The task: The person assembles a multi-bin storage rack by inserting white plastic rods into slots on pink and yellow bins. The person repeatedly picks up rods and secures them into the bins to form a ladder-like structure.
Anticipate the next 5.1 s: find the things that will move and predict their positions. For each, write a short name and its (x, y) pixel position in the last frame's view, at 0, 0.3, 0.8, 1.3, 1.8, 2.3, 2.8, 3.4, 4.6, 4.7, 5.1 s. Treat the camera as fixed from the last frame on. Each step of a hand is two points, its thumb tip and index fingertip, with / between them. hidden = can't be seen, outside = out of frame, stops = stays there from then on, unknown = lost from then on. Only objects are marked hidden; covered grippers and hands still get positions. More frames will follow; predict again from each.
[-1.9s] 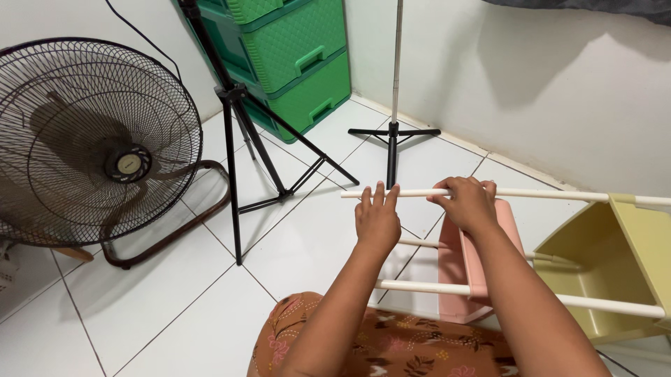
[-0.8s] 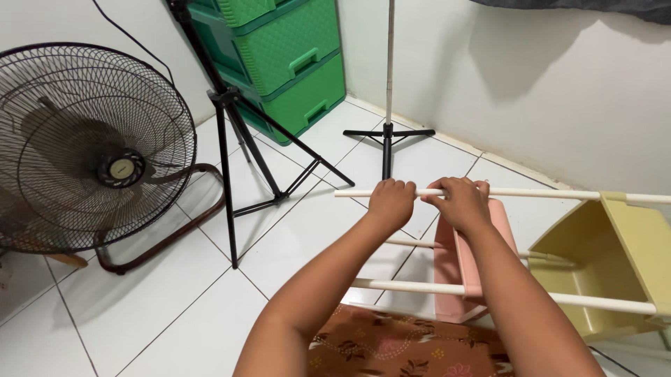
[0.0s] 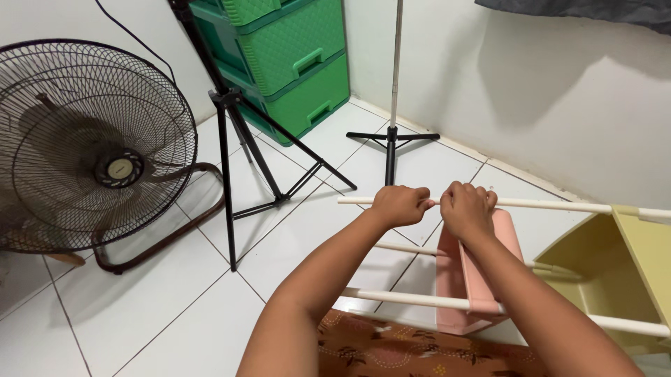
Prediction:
left hand: (433, 203)/(425, 203) (436, 201)/(427, 205) (436, 202)/(424, 213) (449, 193)/(440, 200) (451, 189)/(442, 197) (450, 188)/(441, 196) (449, 189)/(441, 196) (451, 188)/(443, 199) (460, 198)/(439, 209) (461, 197)/(439, 209) (461, 200)/(433, 211)
right hand: (446, 197)/(450, 199) (450, 197)/(446, 198) (450, 197)/(451, 198) (469, 199)/(461, 193) stops

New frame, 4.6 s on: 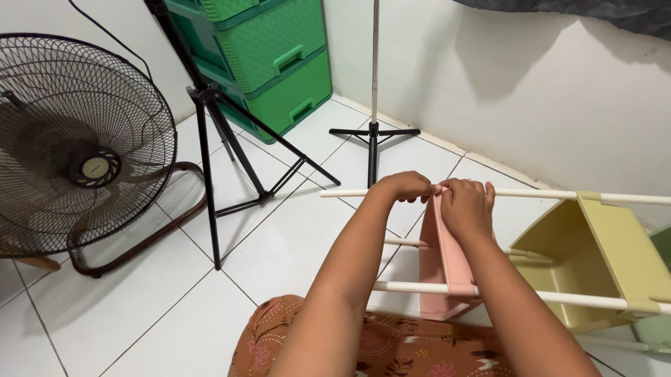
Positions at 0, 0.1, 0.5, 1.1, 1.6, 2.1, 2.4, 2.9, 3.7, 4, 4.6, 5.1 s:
white plastic rod: (377, 193) (377, 192) (373, 189) (376, 189) (397, 182) (381, 160) (368, 181) (361, 191) (359, 210) (363, 213) (355, 191) (371, 196)
left hand: (441, 190)/(421, 202) (441, 190)/(421, 203) (441, 193)/(415, 204) (435, 180)/(428, 182) (377, 199)/(379, 193) (405, 171)/(397, 170) (384, 175)/(392, 180) (414, 191)/(410, 180) (415, 197)/(409, 190) (415, 195)/(413, 190) (407, 178)/(404, 177) (420, 191)/(419, 191)
right hand: (448, 190)/(443, 188) (449, 190)/(443, 188) (447, 191)/(444, 189) (430, 192)/(431, 177) (432, 189)/(448, 162) (410, 207)/(412, 187) (416, 202)/(415, 188) (420, 199)/(418, 188) (422, 198)/(416, 185) (422, 196)/(419, 185) (444, 184)/(446, 176) (452, 185)/(450, 187)

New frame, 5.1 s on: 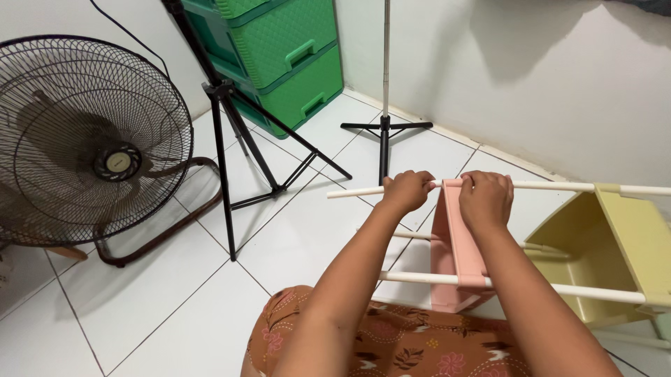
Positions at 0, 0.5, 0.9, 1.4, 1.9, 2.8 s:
left hand: (433, 183)/(432, 184) (436, 185)/(435, 188) (438, 190)/(436, 195) (429, 192)/(410, 191) (433, 186)/(412, 198) (433, 184)/(405, 197)
right hand: (466, 177)/(464, 179) (448, 183)/(448, 180) (447, 187)/(448, 188) (449, 187)/(452, 187) (441, 188)/(446, 190) (442, 185)/(447, 189)

